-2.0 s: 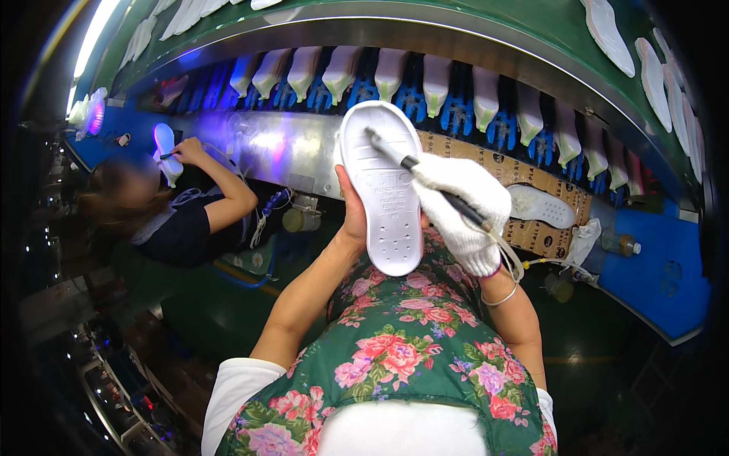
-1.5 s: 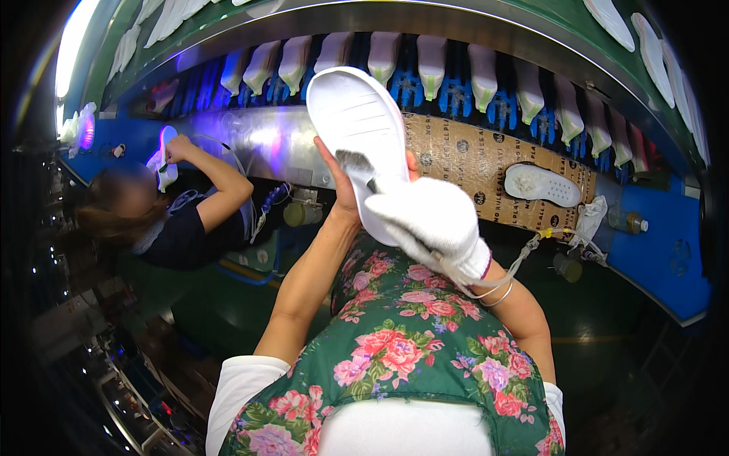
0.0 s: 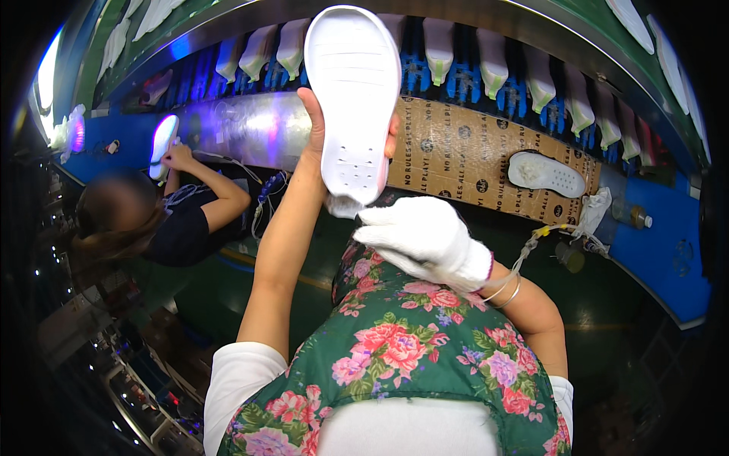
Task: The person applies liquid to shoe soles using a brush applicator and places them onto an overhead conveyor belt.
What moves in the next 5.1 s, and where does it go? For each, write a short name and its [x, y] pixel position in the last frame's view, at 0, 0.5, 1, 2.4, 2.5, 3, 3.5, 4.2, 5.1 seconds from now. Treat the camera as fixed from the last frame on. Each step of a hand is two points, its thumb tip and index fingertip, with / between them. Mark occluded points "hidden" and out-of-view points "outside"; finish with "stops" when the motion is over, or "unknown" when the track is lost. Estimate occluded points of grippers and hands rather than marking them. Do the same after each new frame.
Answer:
brush applicator with tube: [385, 223] [384, 227] [397, 207] [444, 193] [440, 186] [433, 152] [432, 162] [430, 173] [415, 199]
white shoe sole: [354, 108] [402, 125] [413, 150] [406, 128] [404, 132] [424, 131] [418, 124] [403, 115] [384, 84]
left hand: [283, 91]/[389, 84] [371, 88]/[428, 132] [443, 126]/[431, 133] [359, 156]/[427, 125] [349, 146]/[431, 122] [384, 155]/[449, 139] [386, 146]/[455, 136] [359, 128]/[430, 109] [331, 99]/[426, 89]
right hand: [382, 243]/[362, 232] [387, 244]/[370, 233] [392, 225]/[378, 215] [436, 203]/[437, 187] [435, 201]/[436, 186] [418, 181]/[407, 152] [431, 177]/[436, 149] [437, 182]/[440, 164] [412, 210]/[406, 194]

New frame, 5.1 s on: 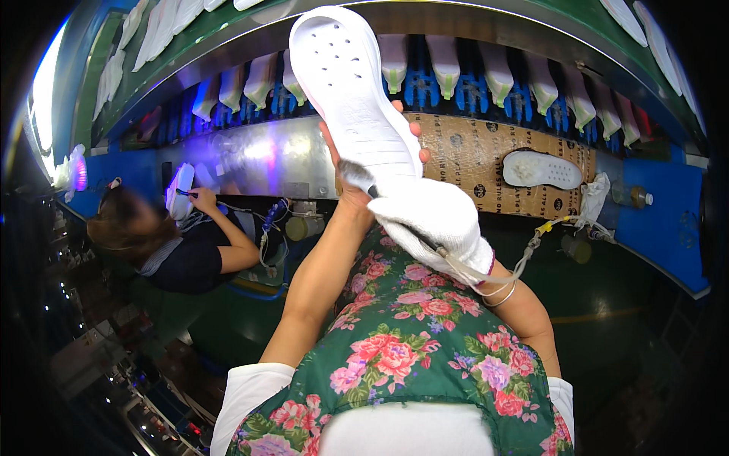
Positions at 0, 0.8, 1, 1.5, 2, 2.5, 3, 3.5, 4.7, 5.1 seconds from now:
brush applicator with tube: [393, 207] [394, 231] [402, 211] [391, 236] [490, 156] [552, 211] [513, 200] [495, 164] [413, 154] [419, 168]
white shoe sole: [355, 103] [406, 103] [423, 114] [430, 123] [426, 137] [497, 69] hidden hidden hidden hidden
white shoe sole: outside outside outside outside outside outside outside [270, 18] [379, 187] [379, 198]
left hand: [309, 123]/[395, 101] [303, 105]/[417, 122] [321, 104]/[418, 106] [324, 103]/[423, 103] [375, 114]/[440, 122] [410, 58]/[524, 72] [508, 18]/outside [197, 82]/[196, 79] [327, 169]/[414, 157] [333, 171]/[407, 156]
right hand: [393, 219]/[383, 203] [396, 244]/[392, 229] [400, 231]/[389, 216] [392, 244]/[386, 227] [482, 158]/[483, 140] [551, 215]/[556, 198] [513, 197]/[517, 186] [501, 159]/[498, 147] [406, 162]/[398, 142] [408, 184]/[404, 164]

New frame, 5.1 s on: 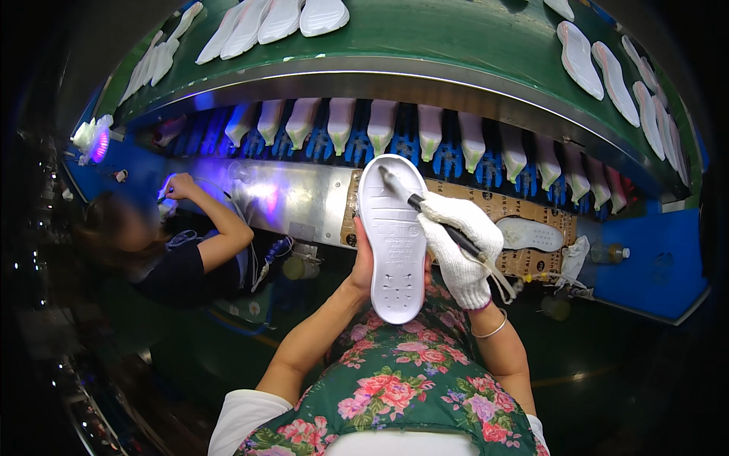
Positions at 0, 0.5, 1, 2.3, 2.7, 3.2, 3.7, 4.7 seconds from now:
brush applicator with tube: [433, 217] [404, 229] [402, 251] [388, 280] [388, 279] [399, 266] [405, 266] [441, 242]
white shoe sole: [394, 239] [385, 212] [361, 196] [389, 182] [417, 200] [414, 216] [413, 208] [411, 207]
left hand: [351, 212]/[417, 208] [337, 191]/[392, 180] [315, 187]/[397, 196] [341, 144]/[419, 168] [402, 156]/[435, 193] [448, 187]/[433, 192] [448, 180]/[426, 190] [354, 193]/[403, 187]
right hand: [422, 230]/[422, 212] [399, 242]/[395, 227] [392, 257]/[390, 240] [389, 288]/[382, 275] [391, 287]/[381, 274] [397, 272]/[394, 262] [402, 273]/[395, 262] [431, 246]/[433, 232]

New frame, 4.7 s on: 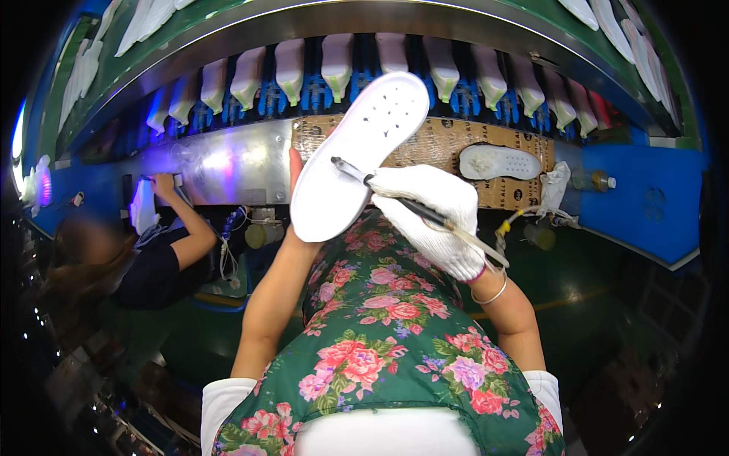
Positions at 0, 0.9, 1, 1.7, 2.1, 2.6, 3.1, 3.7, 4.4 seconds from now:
brush applicator with tube: [393, 194] [373, 173] [379, 165] [373, 171] [354, 207] [373, 210] [372, 233] [392, 212] [519, 207]
white shoe sole: [357, 154] [364, 144] [358, 145] [354, 122] [324, 110] [348, 106] [376, 116] [398, 121] [426, 93]
left hand: [292, 151]/[346, 131] [326, 161]/[396, 137] [324, 159]/[397, 136] [303, 138]/[376, 107] [282, 129]/[364, 101] [287, 116]/[373, 98] [287, 116]/[389, 110] [313, 95]/[396, 114] [321, 102]/[456, 81]
right hand: [382, 199]/[381, 183] [369, 182]/[366, 158] [376, 177]/[375, 155] [368, 186]/[366, 167] [358, 212]/[350, 198] [372, 217]/[366, 206] [370, 244]/[366, 231] [389, 222]/[387, 204] [515, 208]/[519, 190]

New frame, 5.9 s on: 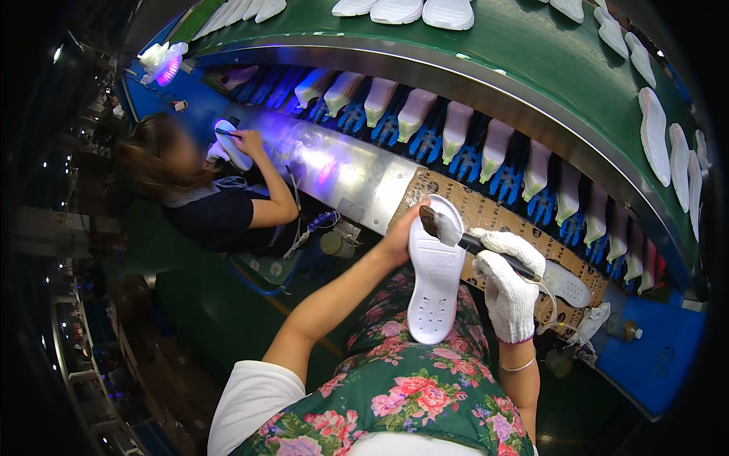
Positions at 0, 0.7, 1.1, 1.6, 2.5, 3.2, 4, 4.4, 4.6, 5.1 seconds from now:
brush applicator with tube: [484, 251] [501, 228] [482, 231] [450, 267] [440, 281] [446, 283] [456, 281] [457, 281] [503, 261] [515, 243]
white shoe sole: [435, 270] [468, 247] [460, 230] [441, 196] [453, 179] [490, 220] [485, 222] [488, 218] [487, 208] [479, 222]
left hand: [424, 201]/[447, 209] [422, 214]/[487, 227] [416, 198]/[474, 207] [394, 177]/[467, 211] [400, 143]/[473, 175] [484, 177]/[497, 218] [515, 203]/[488, 208] [513, 190]/[492, 209] [490, 166]/[504, 200] [472, 214]/[495, 214]
right hand: [485, 257]/[486, 238] [492, 235]/[498, 217] [477, 247]/[479, 229] [445, 273]/[445, 256] [435, 287]/[435, 274] [438, 296]/[430, 277] [452, 288]/[450, 273] [453, 288]/[452, 275] [503, 264]/[506, 247] [509, 253]/[514, 241]

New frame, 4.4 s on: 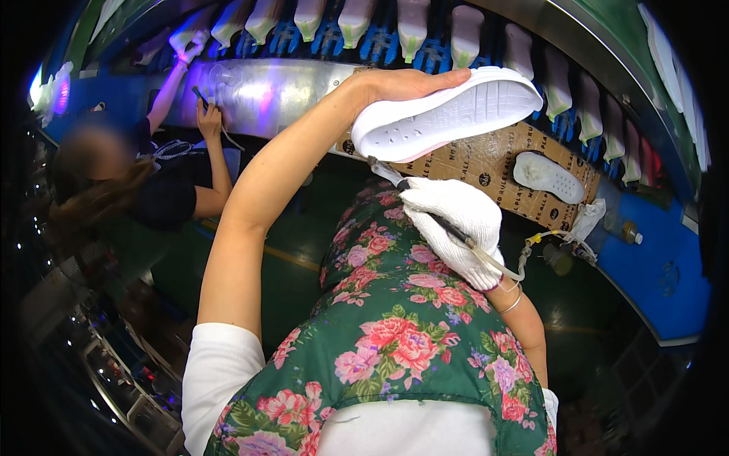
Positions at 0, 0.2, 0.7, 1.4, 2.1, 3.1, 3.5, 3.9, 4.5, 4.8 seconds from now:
brush applicator with tube: [421, 202] [476, 167] [489, 143] [490, 137] [481, 146] [443, 181] [437, 203] [441, 215] [479, 189] [549, 157]
white shoe sole: [444, 116] [440, 104] [439, 121] [433, 129] [436, 110] [424, 60] [445, 70] [498, 101] [488, 91] [478, 117]
left hand: [475, 76]/[454, 101] [438, 51]/[466, 89] [427, 112]/[457, 107] [390, 122]/[455, 108] [382, 108]/[466, 102] [359, 56]/[458, 54] [373, 48]/[479, 63] [412, 52]/[503, 96] [427, 50]/[493, 80] [435, 78]/[492, 110]
right hand: [418, 210]/[412, 196] [477, 172]/[478, 150] [483, 156]/[487, 141] [482, 155]/[494, 130] [463, 160]/[474, 134] [441, 187]/[439, 174] [435, 207]/[435, 193] [436, 225]/[435, 211] [470, 196]/[472, 179] [538, 161]/[548, 145]

